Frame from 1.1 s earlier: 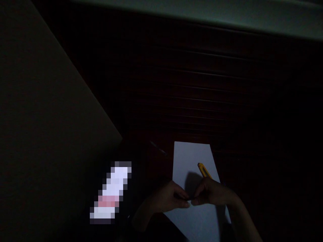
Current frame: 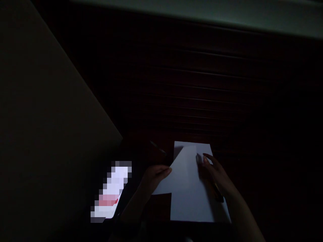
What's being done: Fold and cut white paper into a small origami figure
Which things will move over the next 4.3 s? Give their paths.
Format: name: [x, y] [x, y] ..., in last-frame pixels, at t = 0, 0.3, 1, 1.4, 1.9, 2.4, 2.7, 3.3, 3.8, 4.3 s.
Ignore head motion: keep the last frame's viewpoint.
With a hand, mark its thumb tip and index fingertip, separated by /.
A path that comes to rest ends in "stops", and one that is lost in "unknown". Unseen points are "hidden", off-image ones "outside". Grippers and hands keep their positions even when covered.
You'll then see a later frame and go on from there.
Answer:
folded white paper: [182, 175] [180, 161] [189, 180] [192, 190] [186, 176] [178, 191] [179, 199] [179, 190] [180, 186] [179, 190]
left hand: [171, 170]/[172, 171] [170, 166]/[172, 164] [171, 171]/[173, 172] [172, 179]/[174, 178] [166, 164]/[173, 165] [178, 177]/[180, 175] [186, 188]/[187, 186] [183, 180]/[183, 179] [183, 180]/[181, 184] [183, 181]/[182, 181]
right hand: [206, 160]/[203, 154] [203, 159]/[199, 157] [198, 174]/[195, 173] [199, 181]/[195, 180] [195, 170]/[191, 165] [195, 178]/[189, 163] [189, 179]/[187, 178] [189, 175]/[190, 178] [189, 178]/[188, 176] [191, 174]/[192, 176]

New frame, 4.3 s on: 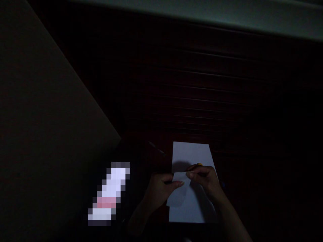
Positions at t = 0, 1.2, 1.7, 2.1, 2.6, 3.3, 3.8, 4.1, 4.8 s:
folded white paper: [178, 192] [175, 199] [174, 196] [173, 195] [173, 193] [174, 189] [177, 202] [180, 204] [180, 203]
left hand: [182, 183]/[181, 182] [181, 182]/[183, 179] [179, 180]/[181, 179] [177, 178]/[178, 179] [175, 174]/[177, 178] [173, 172]/[176, 175] [174, 170]/[174, 176] [174, 172]/[173, 178] [175, 174]/[174, 178]
right hand: [190, 175]/[190, 177] [187, 170]/[187, 178] [185, 171]/[185, 178] [185, 173]/[185, 180] [184, 172]/[183, 180] [184, 173]/[182, 180] [181, 184]/[186, 192] [183, 185]/[188, 193] [183, 189]/[189, 195]

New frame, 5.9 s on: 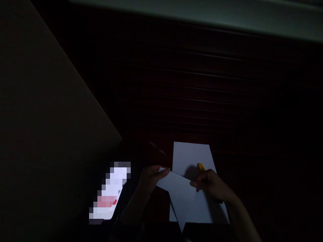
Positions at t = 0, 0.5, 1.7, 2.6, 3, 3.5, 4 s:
folded white paper: [182, 194] [184, 201] [183, 195] [184, 201] [187, 200] [185, 195] [179, 188]
left hand: [169, 169]/[169, 171] [176, 175]/[177, 180] [172, 171]/[172, 170] [179, 187]/[181, 190] [173, 189]/[176, 192] [177, 176]/[177, 177] [168, 169]/[168, 170]
right hand: [194, 184]/[198, 191] [181, 180]/[181, 187] [186, 182]/[188, 187] [187, 186]/[190, 188] [198, 185]/[201, 187] [189, 180]/[191, 187] [200, 177]/[197, 181]

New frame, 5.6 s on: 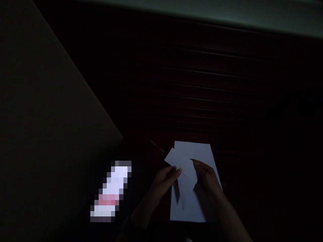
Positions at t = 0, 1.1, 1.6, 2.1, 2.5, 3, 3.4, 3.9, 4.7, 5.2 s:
folded white paper: [183, 173] [175, 173] [178, 175] [179, 184] [181, 182] [182, 183] [186, 190] [178, 179] [174, 174] [177, 192]
right hand: [198, 162]/[192, 161] [181, 194]/[183, 160] [191, 169]/[188, 160] [192, 170]/[188, 166] [192, 170]/[191, 162] [191, 174]/[192, 175] [191, 176]/[187, 174] [191, 180]/[185, 167] [187, 175]/[188, 181] [185, 178]/[187, 183]

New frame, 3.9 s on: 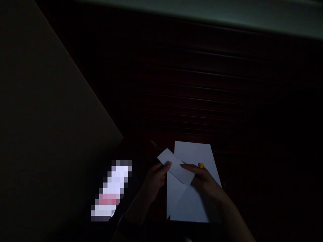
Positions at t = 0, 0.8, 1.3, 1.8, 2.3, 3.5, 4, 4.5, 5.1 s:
folded white paper: [178, 179] [174, 174] [177, 192] [179, 195] [177, 198] [178, 200] [178, 202] [178, 198] [177, 196]
left hand: [166, 162]/[173, 163] [178, 175]/[179, 172] [179, 178]/[180, 182] [180, 184]/[176, 190] [181, 185]/[177, 192] [182, 185]/[181, 191] [182, 186]/[180, 192] [181, 183]/[181, 188] [180, 180]/[178, 187]
right hand: [190, 180]/[184, 167] [187, 174]/[187, 181] [185, 177]/[187, 183] [188, 171]/[193, 183] [188, 170]/[192, 182] [190, 167]/[194, 179] [195, 164]/[196, 175] [189, 167]/[193, 177] [189, 167]/[190, 175]

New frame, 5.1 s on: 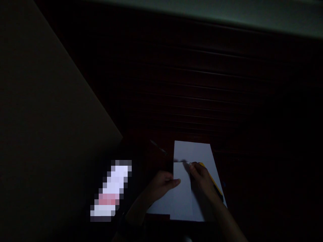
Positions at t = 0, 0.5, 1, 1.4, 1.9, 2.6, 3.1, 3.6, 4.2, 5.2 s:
folded white paper: [177, 196] [177, 199] [175, 188] [173, 191] [163, 183] [174, 188] [176, 179] stops
yellow utility knife: [211, 179] [211, 179] [211, 179] [211, 179] [211, 179] [216, 187] outside hidden hidden outside
left hand: [180, 181]/[179, 187] [181, 186]/[180, 190] [176, 173]/[176, 181] [175, 172]/[177, 175] [165, 161]/[163, 163] [180, 174]/[178, 170] outside/[190, 236] unknown
right hand: [189, 167]/[191, 175] [188, 167]/[192, 178] [186, 171]/[189, 181] [183, 176]/[189, 185] [181, 180]/[182, 190] [215, 191]/[219, 186] outside unknown

